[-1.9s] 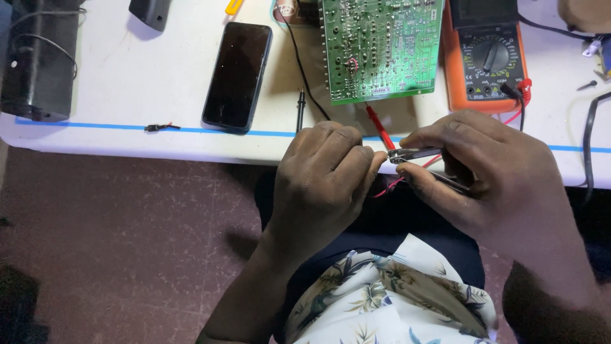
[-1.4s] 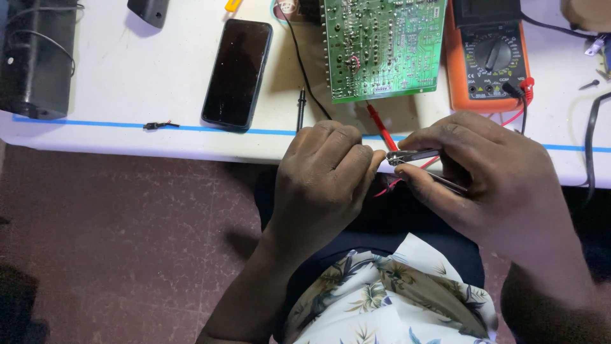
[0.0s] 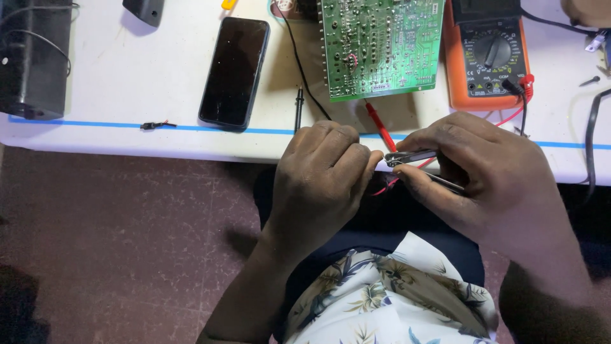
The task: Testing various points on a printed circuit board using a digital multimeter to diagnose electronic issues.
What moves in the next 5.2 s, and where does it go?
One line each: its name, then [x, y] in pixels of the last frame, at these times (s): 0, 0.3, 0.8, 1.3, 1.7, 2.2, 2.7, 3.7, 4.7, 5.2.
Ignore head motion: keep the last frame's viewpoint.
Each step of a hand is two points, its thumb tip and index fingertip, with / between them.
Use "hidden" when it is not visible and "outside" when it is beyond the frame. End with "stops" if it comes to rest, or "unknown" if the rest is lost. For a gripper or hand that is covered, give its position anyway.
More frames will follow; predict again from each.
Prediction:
metal nail clipper: [415, 160] [415, 158] [411, 159] [411, 156] [414, 157] [418, 158] [421, 169] [454, 125] [537, 84] [533, 96]
red multimeter probe: [380, 129] [380, 129] [380, 129] [380, 129] [380, 129] [380, 129] [380, 129] [380, 129] [380, 129] [394, 139]
black multimeter probe: [298, 113] [298, 113] [298, 113] [298, 113] [298, 113] [298, 113] [298, 113] [298, 113] [313, 135] [313, 131]
left hand: [380, 146]/[359, 166] [381, 148]/[358, 164] [379, 147]/[360, 166] [372, 142]/[362, 162] [368, 145]/[366, 163] [376, 145]/[371, 163] [374, 150]/[370, 167] [358, 149]/[349, 162] [306, 141]/[315, 120] [330, 153]/[314, 99]
right hand: [398, 172]/[404, 154] [396, 172]/[402, 151] [394, 171]/[398, 151] [393, 172]/[394, 148] [397, 173]/[400, 149] [400, 170]/[408, 153] [398, 171]/[416, 164] [430, 126]/[438, 113] [527, 86]/[532, 65] [395, 142]/[401, 137]

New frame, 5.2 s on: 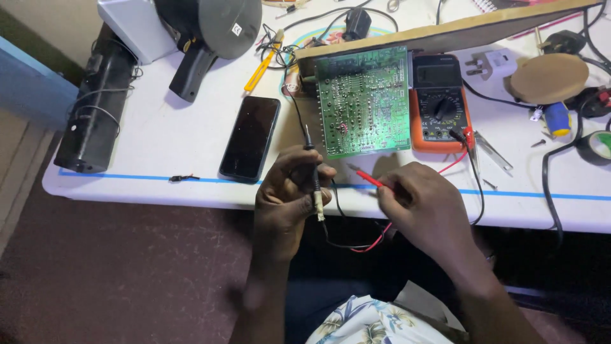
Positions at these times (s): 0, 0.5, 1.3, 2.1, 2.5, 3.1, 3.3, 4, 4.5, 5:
red multimeter probe: [376, 183] [424, 90] [337, 231] [424, 118] [407, 128] [403, 132] [404, 131] [402, 126] stops
black multimeter probe: [314, 177] [306, 113] [286, 65] [341, 137] [343, 135] [340, 141] [340, 141] [331, 139] stops
left hand: [328, 194]/[315, 154] [322, 101]/[333, 96] [286, 58]/[295, 47] [353, 122]/[355, 115] [364, 122]/[361, 110] [363, 124]/[363, 112] [363, 125]/[363, 113] [351, 125]/[350, 116] stops
right hand: [382, 189]/[387, 185] [419, 125]/[422, 68] [316, 250]/[316, 246] [416, 114]/[417, 94] [393, 123]/[398, 115] [392, 121]/[392, 118] stops

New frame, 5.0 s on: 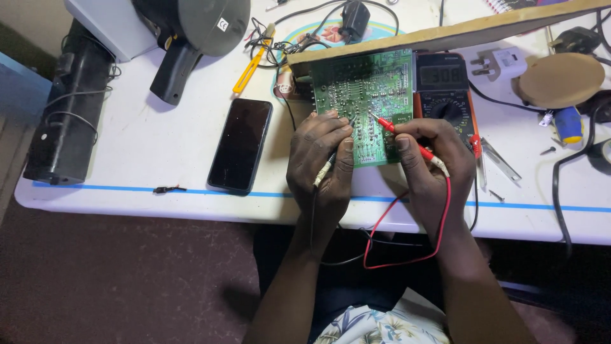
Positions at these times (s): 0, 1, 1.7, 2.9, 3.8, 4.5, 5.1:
red multimeter probe: [411, 142] [408, 142] [406, 143] [422, 126] [423, 129] [420, 131] [421, 136]
right hand: [403, 132]/[400, 127] [397, 133]/[396, 124] [394, 133]/[394, 125] [401, 112]/[403, 113] [402, 120]/[403, 115] [398, 120]/[400, 114] [401, 125]/[404, 120]

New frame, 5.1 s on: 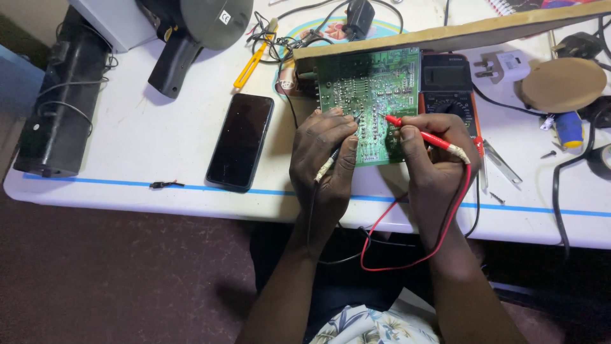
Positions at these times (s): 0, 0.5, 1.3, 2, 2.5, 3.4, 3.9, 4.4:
black multimeter probe: [333, 156] [335, 156] [337, 158] [325, 135] [326, 138] [338, 133] stops
left hand: [357, 137]/[359, 126] [358, 140]/[359, 127] [359, 138]/[359, 130] [341, 114]/[349, 116] [343, 119]/[351, 116] [357, 119]/[361, 116] stops

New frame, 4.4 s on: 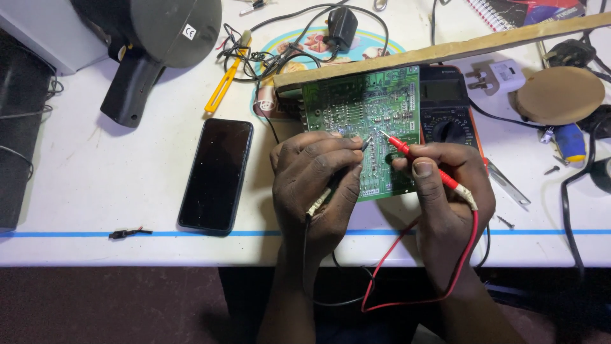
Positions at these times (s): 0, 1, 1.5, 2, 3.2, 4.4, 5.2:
red multimeter probe: [432, 169] [430, 169] [429, 172] [428, 173] [450, 162] [447, 180] [449, 178]
right hand: [424, 159]/[418, 151] [421, 161]/[418, 154] [418, 163]/[414, 156] [417, 164]/[409, 155] [442, 152]/[439, 143] [422, 166]/[428, 165] [429, 163]/[431, 158]

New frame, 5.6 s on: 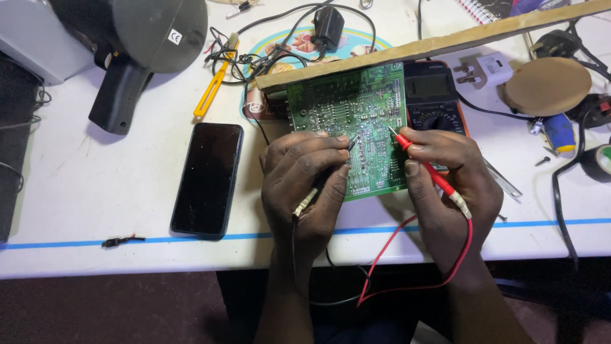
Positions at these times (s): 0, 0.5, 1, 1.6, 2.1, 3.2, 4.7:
red multimeter probe: [432, 172] [407, 180] stops
black multimeter probe: [323, 178] [323, 178] [319, 180] [320, 180] [320, 179] [306, 181] [309, 180]
left hand: [346, 164]/[347, 162] [346, 164]/[350, 161] [343, 165]/[347, 162] [344, 165]/[348, 161] [343, 165]/[347, 161] [325, 164]/[330, 161] [330, 164]/[334, 163]
right hand: [411, 155]/[412, 153] [386, 168]/[383, 166] [387, 167]/[384, 161] [389, 169]/[386, 161] [386, 170]/[384, 166] [384, 171]/[384, 162] [384, 163]/[382, 158]

